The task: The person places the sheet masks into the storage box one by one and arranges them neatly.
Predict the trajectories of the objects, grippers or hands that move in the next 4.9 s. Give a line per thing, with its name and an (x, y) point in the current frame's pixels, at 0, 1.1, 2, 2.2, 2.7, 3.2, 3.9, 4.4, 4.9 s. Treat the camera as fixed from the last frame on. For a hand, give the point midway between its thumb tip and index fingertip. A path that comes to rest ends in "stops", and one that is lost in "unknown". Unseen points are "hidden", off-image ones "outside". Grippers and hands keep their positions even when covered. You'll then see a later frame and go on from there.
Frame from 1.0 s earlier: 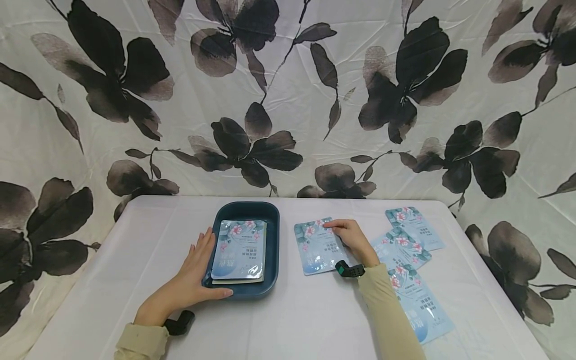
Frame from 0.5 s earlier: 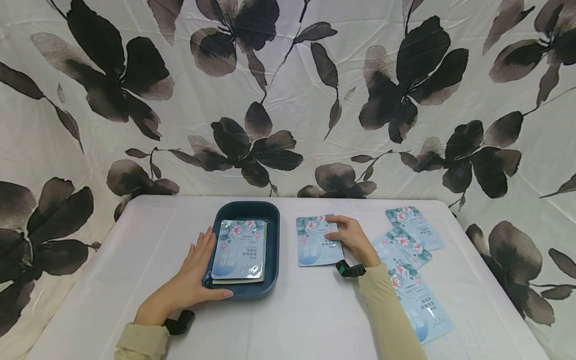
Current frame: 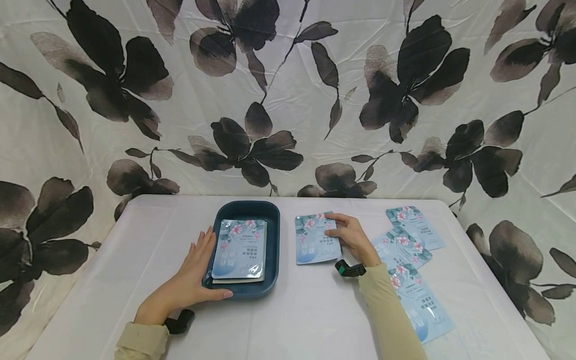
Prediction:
light blue floral sheet mask packet: (318, 238) (307, 223) (266, 233) (259, 236) (240, 246) stops
right hand: (316, 224) (309, 208) (276, 220) (270, 222) (252, 228) (247, 234) stops

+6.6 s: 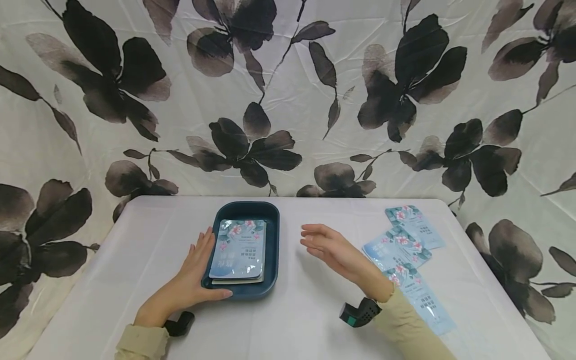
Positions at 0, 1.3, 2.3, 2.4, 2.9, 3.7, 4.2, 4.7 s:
light blue floral sheet mask packet: (416, 301) (416, 301) (412, 304) (412, 304) (407, 303) (370, 282) (347, 268) (328, 259)
right hand: (296, 232) (418, 262) (405, 290) (405, 291) (402, 289) (370, 266) (352, 255) (333, 246)

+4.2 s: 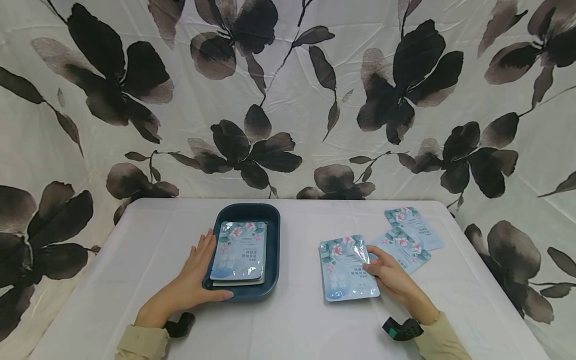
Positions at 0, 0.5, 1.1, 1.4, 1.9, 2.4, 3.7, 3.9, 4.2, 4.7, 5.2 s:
light blue floral sheet mask packet: (347, 268) (329, 259) (301, 247) (286, 243) (257, 244) (240, 248) stops
right hand: (352, 255) (334, 247) (308, 236) (295, 234) (268, 233) (253, 238) (249, 240) (250, 237) (247, 236) stops

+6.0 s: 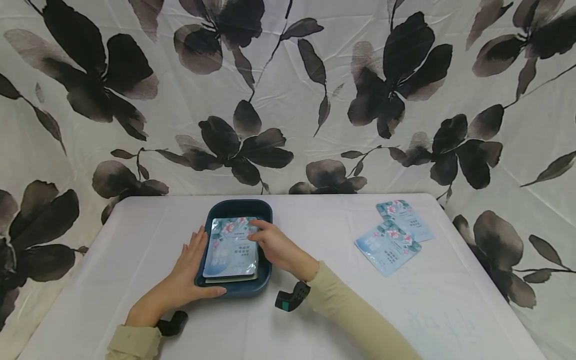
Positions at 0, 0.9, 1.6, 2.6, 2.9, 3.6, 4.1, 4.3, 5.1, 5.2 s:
light blue floral sheet mask packet: (388, 247) (388, 247) (388, 247) (388, 247) (386, 247) (364, 248) (346, 247) (342, 245) (309, 244) (307, 243)
right hand: (242, 228) (330, 204) (404, 210) (414, 241) (403, 239) (376, 237) (359, 231) (354, 229) (315, 232) (313, 232)

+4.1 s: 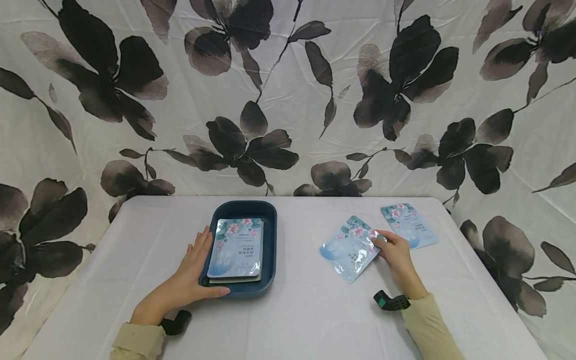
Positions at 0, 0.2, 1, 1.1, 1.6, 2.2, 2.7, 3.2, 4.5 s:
light blue floral sheet mask packet: (351, 249) (347, 247) (314, 245) (312, 244) (311, 236) (294, 221) (264, 217) (246, 237) (236, 247)
right hand: (364, 234) (358, 231) (320, 234) (318, 234) (318, 225) (302, 208) (272, 202) (249, 219) (240, 222)

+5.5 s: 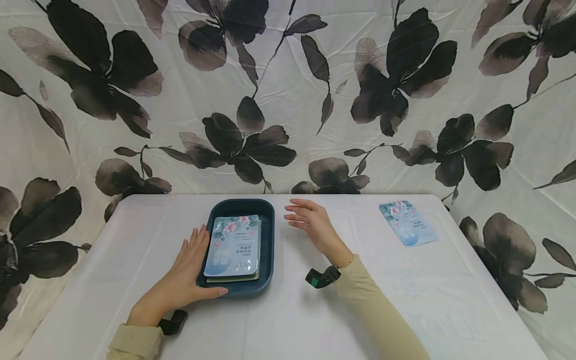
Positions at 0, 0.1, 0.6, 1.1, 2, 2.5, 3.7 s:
light blue floral sheet mask packet: (408, 223) (408, 223) (408, 223) (408, 223) (406, 223) (404, 223) (386, 235)
right hand: (285, 204) (295, 202) (345, 192) (390, 191) (406, 215) (397, 219) (384, 229)

